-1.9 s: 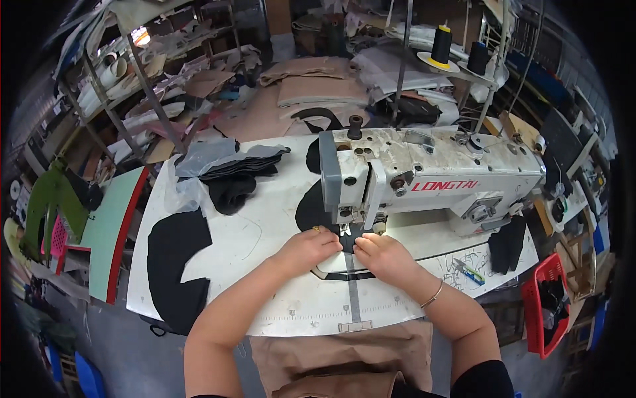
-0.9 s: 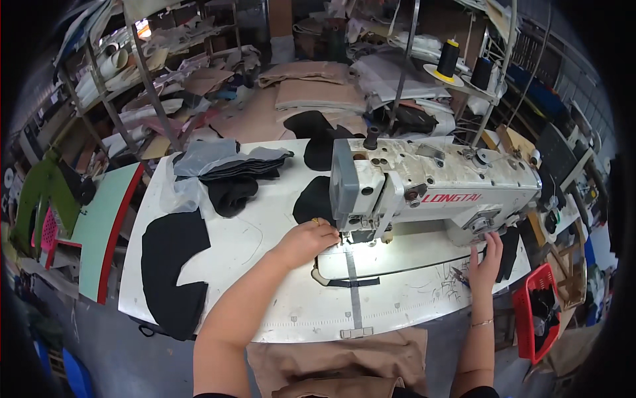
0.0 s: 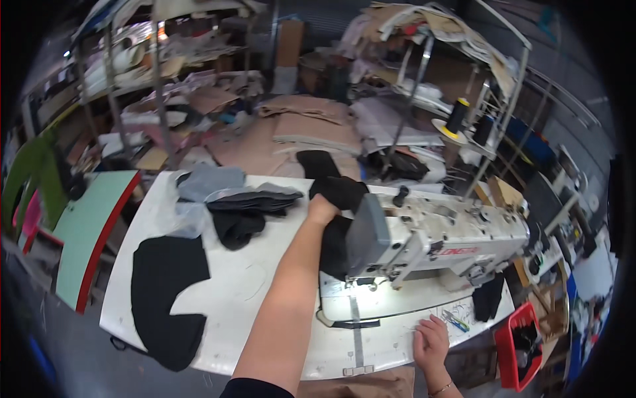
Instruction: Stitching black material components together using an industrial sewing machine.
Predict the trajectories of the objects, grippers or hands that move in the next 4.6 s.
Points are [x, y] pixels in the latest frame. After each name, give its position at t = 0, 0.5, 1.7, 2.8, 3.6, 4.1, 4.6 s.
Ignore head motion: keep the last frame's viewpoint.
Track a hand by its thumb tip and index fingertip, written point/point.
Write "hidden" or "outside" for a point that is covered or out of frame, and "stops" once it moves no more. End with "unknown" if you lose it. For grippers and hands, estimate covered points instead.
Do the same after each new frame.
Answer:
stitched black fabric assembly: [336, 229] [345, 183] [311, 240] stops
large notched black fabric panel: [159, 287] [159, 287] [159, 287] [171, 353] [249, 330] outside [311, 339]
small black fabric panel: [488, 298] [490, 292] [395, 387] [416, 389] [463, 373] [475, 375] [389, 332]
left hand: [342, 213]/[333, 202] [301, 216]/[305, 211] [212, 299]/[209, 288] [214, 373]/[194, 351] [251, 309]/[250, 286] outside/[420, 388] [324, 297]/[318, 288]
right hand: [418, 334]/[419, 329] [489, 293]/[496, 290] [395, 359]/[397, 355] [399, 368]/[389, 363] [461, 350]/[456, 345] [476, 351]/[469, 347] [361, 296]/[357, 291]

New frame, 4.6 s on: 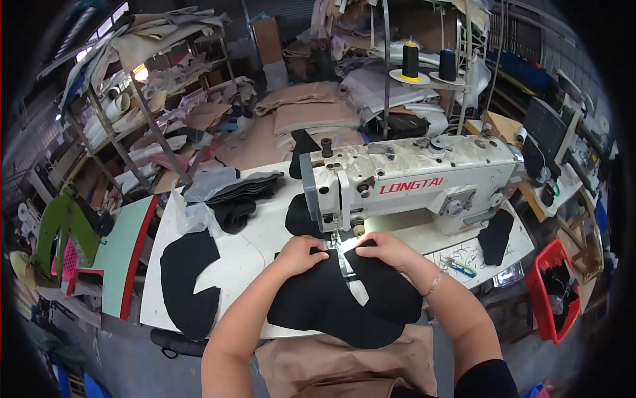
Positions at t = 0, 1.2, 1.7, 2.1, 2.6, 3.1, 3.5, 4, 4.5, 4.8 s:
large notched black fabric panel: [320, 298] [318, 291] [319, 292] [321, 289] [320, 287] [321, 285] [320, 286] [315, 274] [306, 272] [309, 277]
small black fabric panel: [386, 284] [378, 280] [377, 280] [378, 278] [377, 269] [377, 269] [377, 269] [370, 262] [361, 249] [356, 254]
left hand: [327, 257]/[323, 250] [327, 252]/[328, 249] [328, 251]/[329, 246] [328, 249]/[330, 243] [329, 247]/[330, 242] [327, 247]/[328, 242] [328, 248]/[329, 243] [350, 345]/[375, 312] [328, 297]/[328, 285] [363, 318]/[371, 302]
right hand: [357, 251]/[356, 248] [345, 240]/[365, 240] [345, 239]/[366, 240] [346, 237]/[361, 235] [458, 243]/[465, 233] [455, 247]/[467, 226] [455, 246]/[469, 226] [403, 299]/[389, 280] [366, 249]/[359, 242] [363, 284]/[359, 277]

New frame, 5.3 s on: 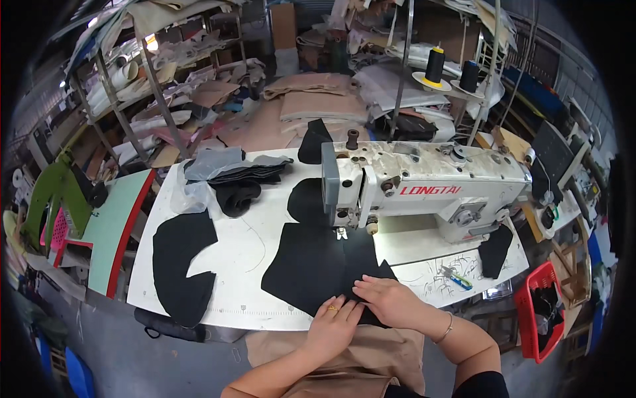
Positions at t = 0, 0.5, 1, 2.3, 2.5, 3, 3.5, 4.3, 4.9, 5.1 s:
large notched black fabric panel: [310, 267] [310, 259] [310, 252] [306, 231] [305, 231] [305, 224] [305, 217] [308, 210] stops
small black fabric panel: [363, 257] [363, 253] [363, 247] [360, 241] [361, 239] [357, 235] stops
right hand: [367, 304]/[358, 291] [371, 294]/[361, 282] [366, 283]/[357, 273] [370, 258]/[358, 253] [368, 268]/[355, 263] [368, 258]/[357, 255] [363, 251]/[360, 248] [362, 251]/[354, 249] [363, 249]/[354, 245] [363, 247]/[353, 241]

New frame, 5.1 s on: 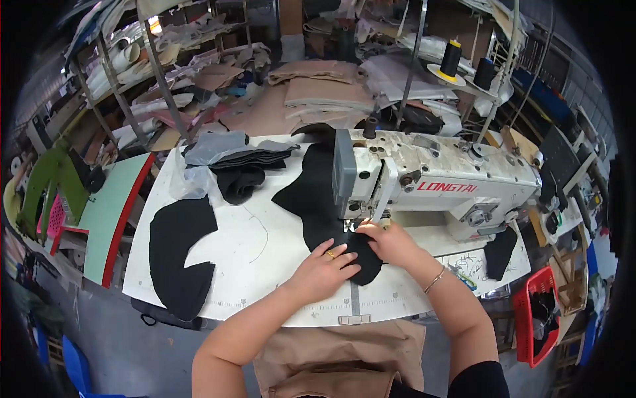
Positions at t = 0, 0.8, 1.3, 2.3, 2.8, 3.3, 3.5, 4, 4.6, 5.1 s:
large notched black fabric panel: [313, 197] [311, 195] [313, 195] [313, 189] [314, 188] [313, 186] [314, 186] [314, 186] [321, 187] [325, 222]
small black fabric panel: [357, 227] [361, 234] [357, 226] [360, 231] [362, 239] [363, 240] [364, 240] [363, 240] [358, 229] [363, 234]
left hand: [339, 272]/[352, 265] [331, 273]/[341, 268] [339, 277]/[353, 268] [337, 268]/[348, 261] [335, 264]/[344, 259] [331, 260]/[341, 256] [331, 260]/[341, 255] [330, 261]/[340, 256] [311, 190]/[295, 171] [339, 183]/[336, 170]
right hand: [368, 240]/[358, 234] [370, 242]/[358, 238] [361, 241]/[356, 237] [366, 236]/[359, 234] [367, 235]/[356, 231] [374, 233]/[359, 226] [378, 237]/[361, 229] [388, 248]/[369, 234] [373, 243]/[364, 236] [370, 256]/[361, 248]

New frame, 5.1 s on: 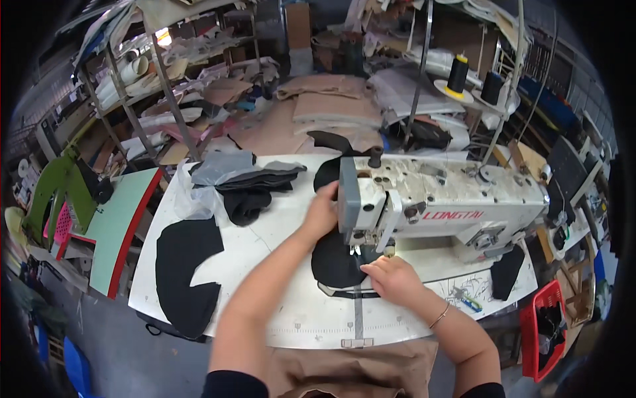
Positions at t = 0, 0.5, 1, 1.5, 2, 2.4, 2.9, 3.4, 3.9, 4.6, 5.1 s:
large notched black fabric panel: [331, 244] [326, 238] [330, 243] [325, 241] [325, 240] [325, 239] [323, 238] [324, 236] [322, 229] [322, 218] [324, 211]
small black fabric panel: [368, 257] [363, 258] [364, 257] [364, 257] [363, 256] [364, 254] [363, 253] [364, 252] [362, 248] [359, 246] hidden
left hand: [344, 204]/[341, 191] [322, 272]/[334, 265] [330, 279]/[344, 269] [330, 278]/[342, 274] [333, 275]/[345, 271] [330, 279]/[340, 275] [334, 277]/[344, 274] [336, 276]/[344, 271] [334, 271]/[344, 265] [331, 257]/[340, 254] [334, 253]/[341, 251]
right hand: [374, 278]/[366, 270] [365, 281]/[356, 274] [373, 280]/[365, 276] [373, 279]/[364, 274] [371, 276]/[364, 273] [370, 282]/[363, 277] [366, 279]/[361, 275] [370, 280]/[362, 277] [369, 275]/[360, 268] [368, 266]/[364, 262] [486, 261]/[496, 250]

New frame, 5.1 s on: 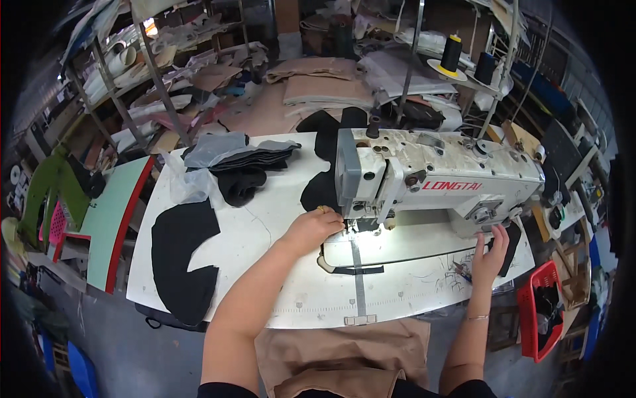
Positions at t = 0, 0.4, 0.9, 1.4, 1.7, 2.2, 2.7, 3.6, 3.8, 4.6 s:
large notched black fabric panel: [175, 254] [175, 254] [175, 254] [175, 254] [170, 263] [171, 253] [106, 247] [301, 276] [300, 279] [353, 330]
small black fabric panel: [510, 246] [510, 246] [515, 244] [507, 249] [502, 242] [500, 241] [535, 246] [388, 305] [379, 301] [523, 371]
left hand: [331, 231]/[338, 229] [329, 231]/[337, 228] [327, 230]/[335, 226] [269, 228]/[276, 222] [199, 234]/[193, 222] [184, 228]/[183, 216] [69, 234]/[60, 216] [313, 245]/[319, 220] [310, 251]/[315, 228] [377, 291]/[375, 273]
right hand: [483, 238]/[493, 228] [471, 241]/[488, 224] [510, 244]/[519, 239] [511, 241]/[518, 236] [509, 233]/[515, 218] [506, 233]/[515, 230] [541, 234]/[541, 226] [370, 254]/[380, 225] [366, 255]/[367, 231] [548, 308]/[548, 301]

